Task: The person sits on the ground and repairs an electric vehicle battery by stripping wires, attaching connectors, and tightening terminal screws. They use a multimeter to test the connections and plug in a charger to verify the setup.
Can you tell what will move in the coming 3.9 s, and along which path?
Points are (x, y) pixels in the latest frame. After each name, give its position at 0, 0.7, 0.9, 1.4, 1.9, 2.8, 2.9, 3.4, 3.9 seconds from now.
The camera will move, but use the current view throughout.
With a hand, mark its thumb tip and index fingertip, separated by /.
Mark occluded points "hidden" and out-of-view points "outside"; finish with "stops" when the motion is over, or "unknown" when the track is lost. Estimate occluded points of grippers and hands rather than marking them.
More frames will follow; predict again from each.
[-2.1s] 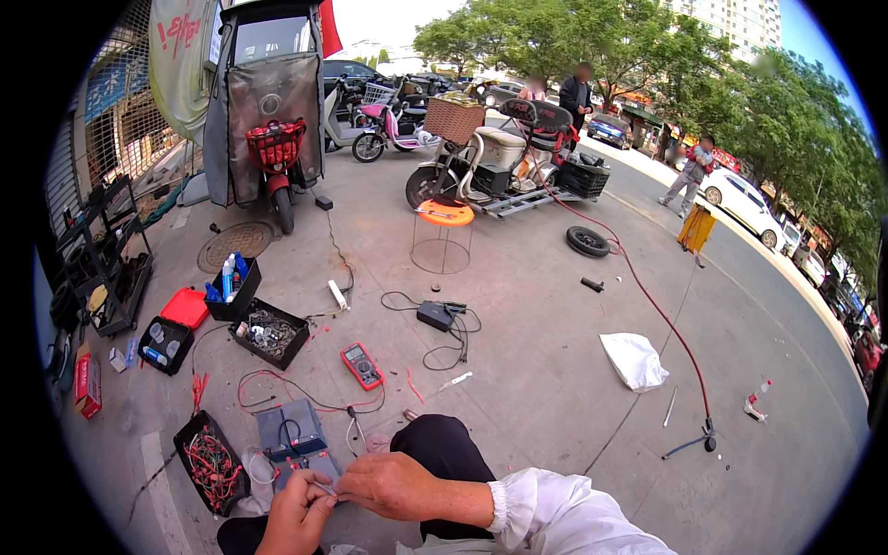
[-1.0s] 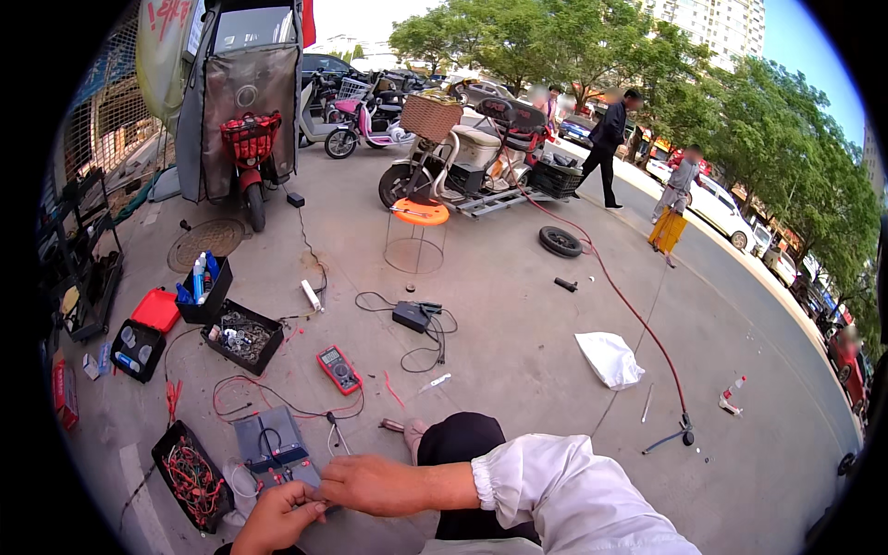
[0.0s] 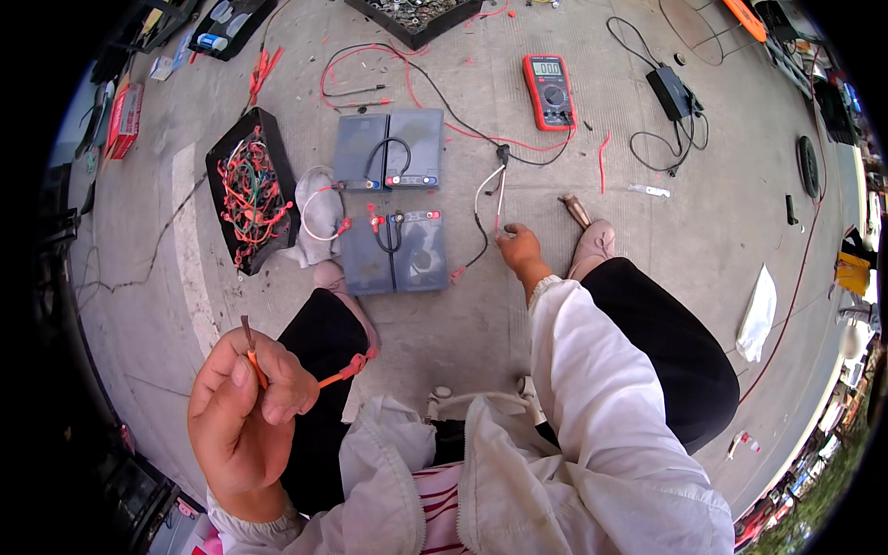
orange wire with red ring terminal: (322, 382) (375, 314) (474, 326) (476, 305) (484, 343) (411, 435) (410, 432) (402, 444) (403, 443)
black socket with white and black leads: (502, 158) (562, 187) (554, 212) (530, 263) (504, 280) (479, 379) (464, 377) (450, 317) (403, 410)
left hand: (238, 357)/(272, 371) (371, 331)/(418, 343) (464, 350)/(504, 347) (465, 330)/(504, 313) (480, 366)/(492, 363) (467, 389)/(474, 397) (465, 383)/(473, 397) (454, 406)/(462, 424) (453, 400)/(456, 419)
right hand: (498, 234)/(505, 229) (570, 164)/(574, 171) (606, 207)/(605, 209) (558, 314)/(506, 323) (519, 363)/(520, 345) (488, 381)/(507, 393) (491, 381)/(506, 397) (512, 401)/(477, 445) (498, 399)/(458, 414)

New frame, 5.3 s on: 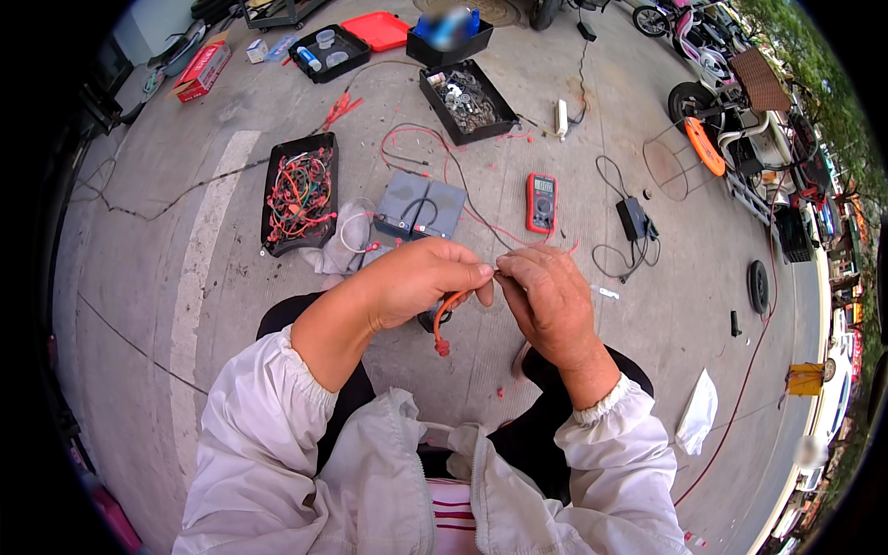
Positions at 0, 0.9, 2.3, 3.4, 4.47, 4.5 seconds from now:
orange wire with red ring terminal: (444, 308) (502, 275) (486, 285) stops
black socket with white and black leads: (430, 318) (422, 225) (420, 223) (404, 179) (417, 193) (419, 208)
left hand: (488, 268)/(483, 299) (489, 284)/(492, 282) (474, 294)/(473, 287) (471, 279)/(477, 272) (472, 289)/(477, 286) (472, 289)/(476, 288)
right hand: (507, 281)/(507, 259) (510, 282)/(516, 276) (489, 283)/(498, 284) (505, 275)/(492, 287) (511, 284)/(499, 295) (509, 286)/(501, 287)

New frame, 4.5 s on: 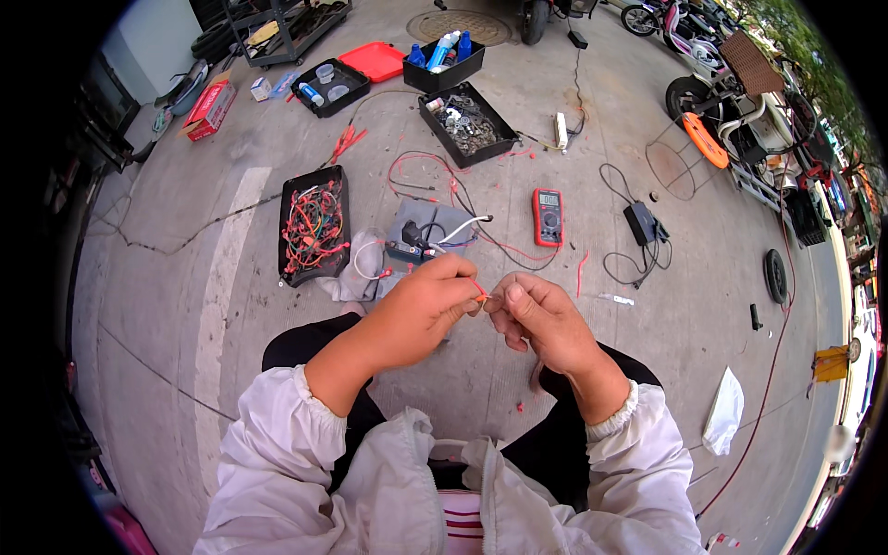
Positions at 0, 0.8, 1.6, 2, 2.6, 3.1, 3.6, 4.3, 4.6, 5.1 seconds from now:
orange wire with red ring terminal: (481, 298) (484, 279) (486, 274) (492, 273) (475, 290) (475, 297) (517, 244) (567, 250) (574, 253) (552, 260)
black socket with white and black leads: (413, 234) (408, 225) (472, 297) (404, 252) (455, 311) (452, 342) (377, 338) (460, 380) (460, 375) (439, 380)
left hand: (468, 306)/(473, 304) (475, 290)/(473, 282) (463, 283)/(477, 247) (462, 280)/(467, 267) (460, 294)/(459, 288) (459, 294)/(461, 295) (437, 237)/(442, 254) (498, 253)/(502, 264) (505, 278)/(505, 272) (481, 293)/(482, 293)
right hand: (500, 300)/(495, 302) (487, 298)/(494, 284) (503, 285)/(502, 285) (509, 280)/(510, 282) (488, 299)/(486, 294) (483, 314)/(484, 303) (598, 266)/(564, 277) (615, 307)/(580, 306) (632, 274)/(612, 274) (622, 274)/(604, 263)

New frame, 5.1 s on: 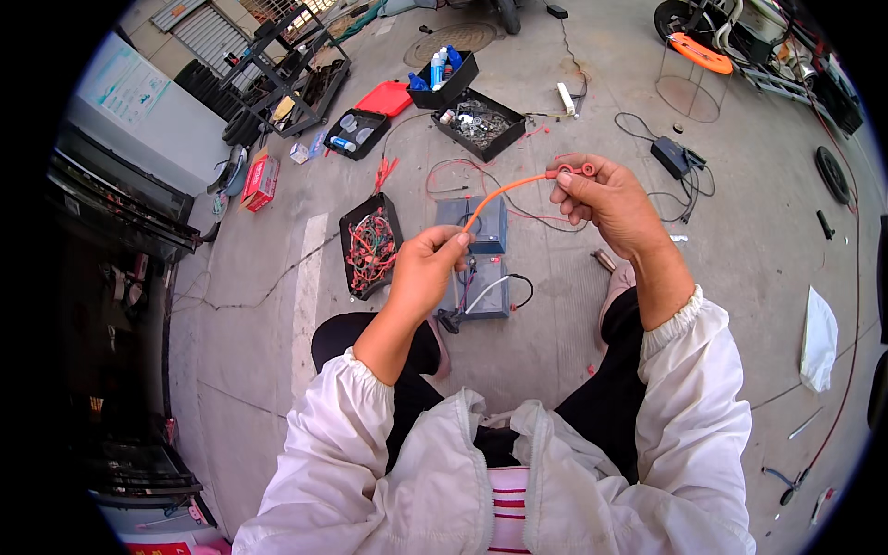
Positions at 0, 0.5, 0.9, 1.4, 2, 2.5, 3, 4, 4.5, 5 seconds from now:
orange wire with red ring terminal: (506, 187) (501, 202) (498, 213) (498, 215) (495, 213) (515, 231) (520, 227) (525, 241) (508, 250) (508, 250)
black socket with white and black leads: (450, 319) (462, 340) (477, 350) (483, 344) (477, 354) (484, 345) (472, 357) (589, 280) (582, 279) (582, 279)
brown-handled screwdriver: (605, 261) (605, 261) (605, 261) (605, 261) (605, 261) (605, 261) (605, 261) (605, 267) (612, 202) (536, 175)
left hand: (464, 235)/(471, 238) (468, 253)/(477, 261) (475, 268)/(485, 265) (477, 272)/(487, 267) (471, 267)/(482, 273) (466, 265)/(478, 268) (472, 260)/(485, 264) (538, 302)/(545, 302) (536, 315)/(535, 326) (491, 267)/(494, 259)
right hand: (564, 172)/(553, 172) (551, 181)/(539, 175) (544, 193)/(534, 185) (549, 186)/(539, 185) (550, 180)/(537, 184) (575, 159)/(555, 175) (750, 332)/(743, 325) (606, 270)/(612, 259) (611, 196)/(616, 189) (541, 174)/(541, 158)

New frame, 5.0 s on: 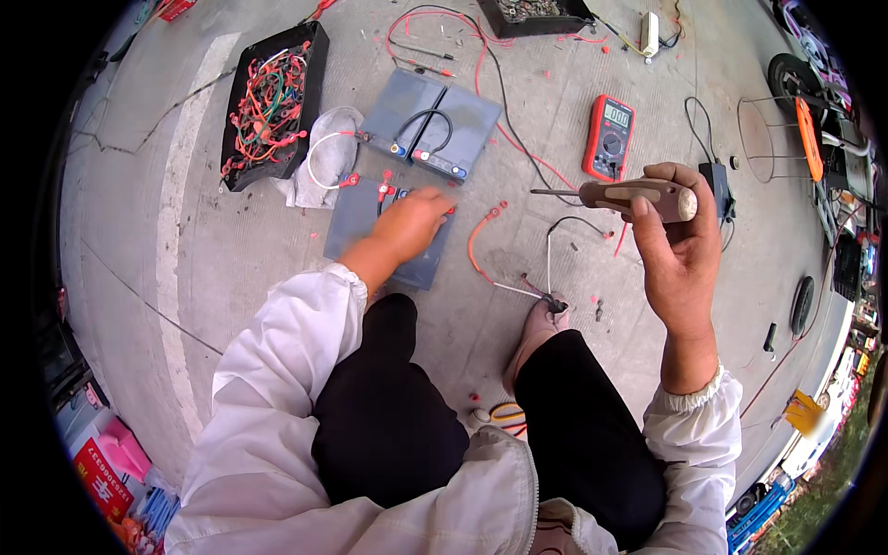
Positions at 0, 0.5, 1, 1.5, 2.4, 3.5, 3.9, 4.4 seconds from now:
orange wire with red ring terminal: (472, 239) (472, 239) (472, 239) (472, 239) (472, 239) (472, 239) (474, 257) (477, 272)
brown-handled screwdriver: (627, 197) (625, 190) (560, 208) (554, 211) (540, 210) (569, 238) (589, 251) (617, 255)
left hand: (435, 218)/(445, 205) (435, 213)/(438, 208) (438, 217)/(440, 209) (433, 217)/(436, 209) (446, 218)/(438, 210) (501, 218)/(501, 206) (561, 222)/(565, 209) (485, 227)/(478, 214)
right hand: (638, 203)/(655, 170) (658, 200)/(667, 177) (563, 227)/(580, 198) (540, 234)/(560, 199) (544, 232)/(561, 201) (554, 216)/(558, 212) (567, 220)/(568, 223) (601, 226)/(602, 224)

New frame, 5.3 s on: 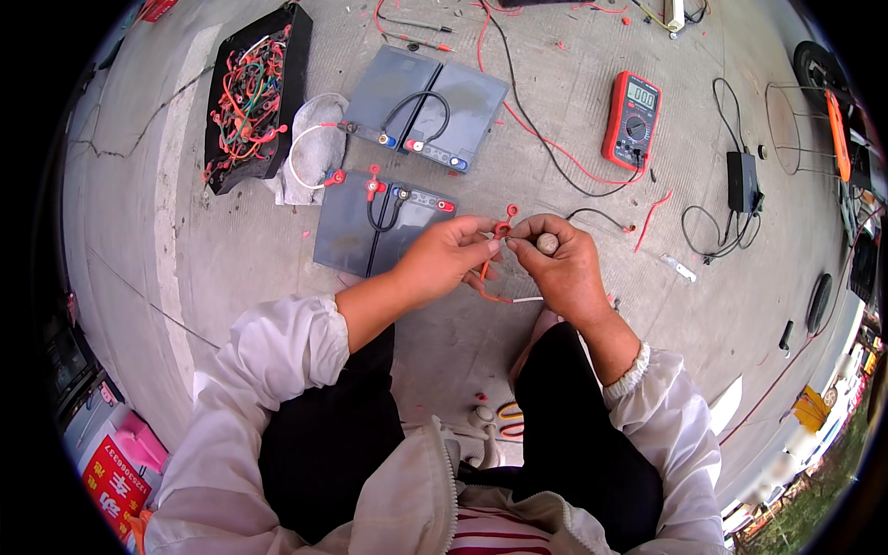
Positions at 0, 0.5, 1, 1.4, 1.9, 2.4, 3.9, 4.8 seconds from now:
orange wire with red ring terminal: (483, 275) (462, 265) (445, 281) (444, 265) (444, 263) (446, 262) (467, 272) (467, 256)
brown-handled screwdriver: (547, 246) (516, 242) (544, 243) (504, 241) (495, 241) (474, 266) (439, 251) (421, 225)
left hand: (498, 244)/(504, 232) (476, 246)/(487, 240) (460, 229)/(466, 239) (447, 219)/(458, 224) (446, 218)/(456, 220) (444, 215)/(456, 219) (458, 222)/(456, 227) (473, 220)/(479, 241)
right hand: (516, 244)/(517, 239) (491, 239)/(494, 230) (525, 216)/(532, 212) (521, 249)/(521, 222) (503, 254)/(502, 225) (475, 303)/(467, 263) (469, 299)/(439, 263) (438, 228)/(438, 197)

